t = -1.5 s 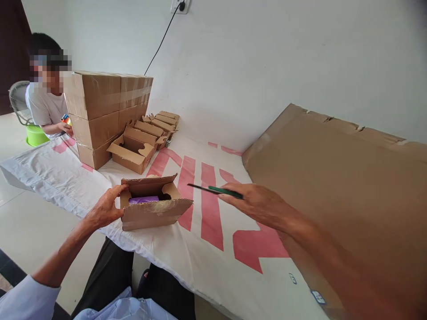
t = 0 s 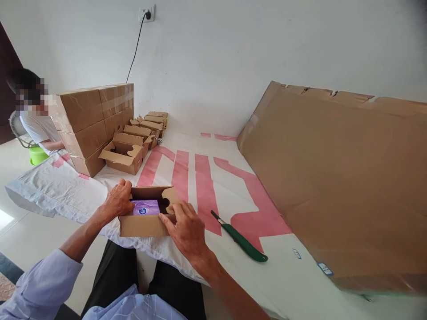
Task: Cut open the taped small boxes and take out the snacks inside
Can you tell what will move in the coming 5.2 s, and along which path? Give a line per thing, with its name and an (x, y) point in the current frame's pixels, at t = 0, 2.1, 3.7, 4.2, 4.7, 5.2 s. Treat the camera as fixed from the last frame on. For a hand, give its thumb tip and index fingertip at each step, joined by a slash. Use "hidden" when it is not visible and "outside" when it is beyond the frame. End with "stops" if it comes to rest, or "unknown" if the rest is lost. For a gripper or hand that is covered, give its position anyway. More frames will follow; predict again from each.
purple soft packet: (145, 208) (143, 210) (150, 182) (153, 183) (148, 175) (149, 175)
left hand: (130, 202)/(132, 192) (134, 217)/(127, 186) (141, 169)/(141, 160) (141, 182)/(133, 177) (139, 180)/(131, 183) (141, 181)/(132, 184)
right hand: (164, 213)/(167, 212) (155, 216)/(155, 206) (164, 176)/(156, 172) (166, 179)/(164, 174) (161, 171)/(159, 163) (164, 170)/(160, 166)

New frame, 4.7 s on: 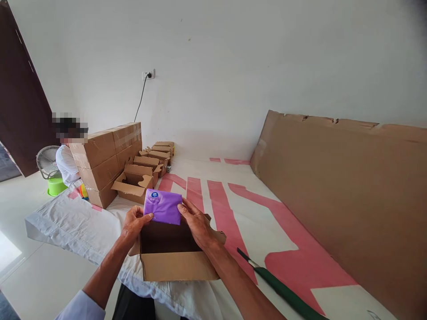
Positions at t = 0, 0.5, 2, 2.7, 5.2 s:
open small cardboard box: (175, 249) (175, 249) (180, 253) (176, 245) (136, 237)
purple soft packet: (163, 207) (164, 207) (201, 219) (225, 212) (155, 210)
open small cardboard box with notched flaps: (135, 183) (135, 183) (135, 183) (135, 183) (141, 177)
left hand: (155, 214)/(146, 217) (156, 215)/(147, 217) (162, 273)/(156, 235) (146, 260)/(149, 263) (143, 192)/(142, 197)
right hand: (176, 204)/(173, 196) (179, 203)/(174, 198) (213, 229)/(207, 215) (234, 220)/(227, 206) (159, 218)/(165, 211)

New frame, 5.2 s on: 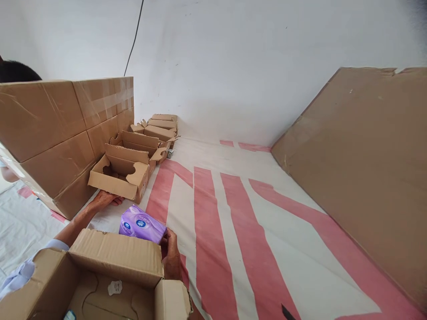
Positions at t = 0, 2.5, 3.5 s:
open small cardboard box: (107, 283) (98, 224) (102, 211)
left hand: (124, 194)/(123, 199) (77, 271)/(80, 238) (114, 249)/(71, 225)
right hand: (147, 244)/(157, 227) (165, 274)/(162, 262) outside

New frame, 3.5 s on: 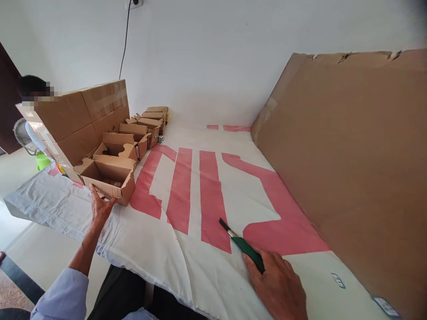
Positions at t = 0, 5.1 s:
open small cardboard box: (109, 177) (122, 253)
green utility knife: (246, 248) (272, 274)
right hand: (248, 254)/(248, 253) (182, 267)/(183, 280)

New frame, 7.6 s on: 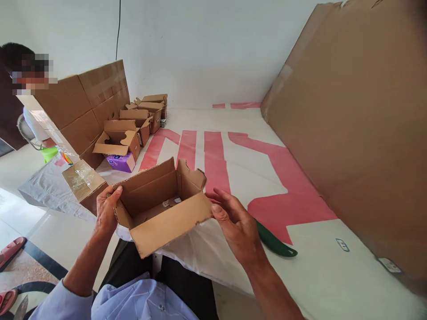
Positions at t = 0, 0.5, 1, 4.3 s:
open small cardboard box: (162, 204) (183, 206) (166, 202) (125, 167)
left hand: (125, 186)/(125, 189) (159, 271)/(163, 212) (142, 219)/(155, 207) (137, 198)/(127, 182)
right hand: (210, 204)/(209, 191) (202, 201)/(194, 195) (189, 179)/(171, 176) (135, 187)/(143, 162)

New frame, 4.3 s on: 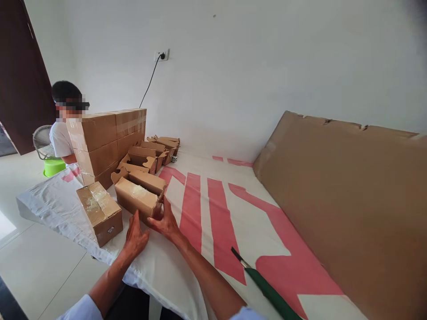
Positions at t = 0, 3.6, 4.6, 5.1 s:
open small cardboard box: (139, 194) (133, 184) stops
green utility knife: (266, 288) (190, 160) (272, 267) (274, 270)
left hand: (147, 230)/(137, 210) (141, 208)/(136, 200) (142, 227)/(148, 221) (91, 199)/(88, 195)
right hand: (148, 217)/(159, 193) (194, 170)/(195, 169) (277, 278)/(281, 269) (278, 277)/(284, 272)

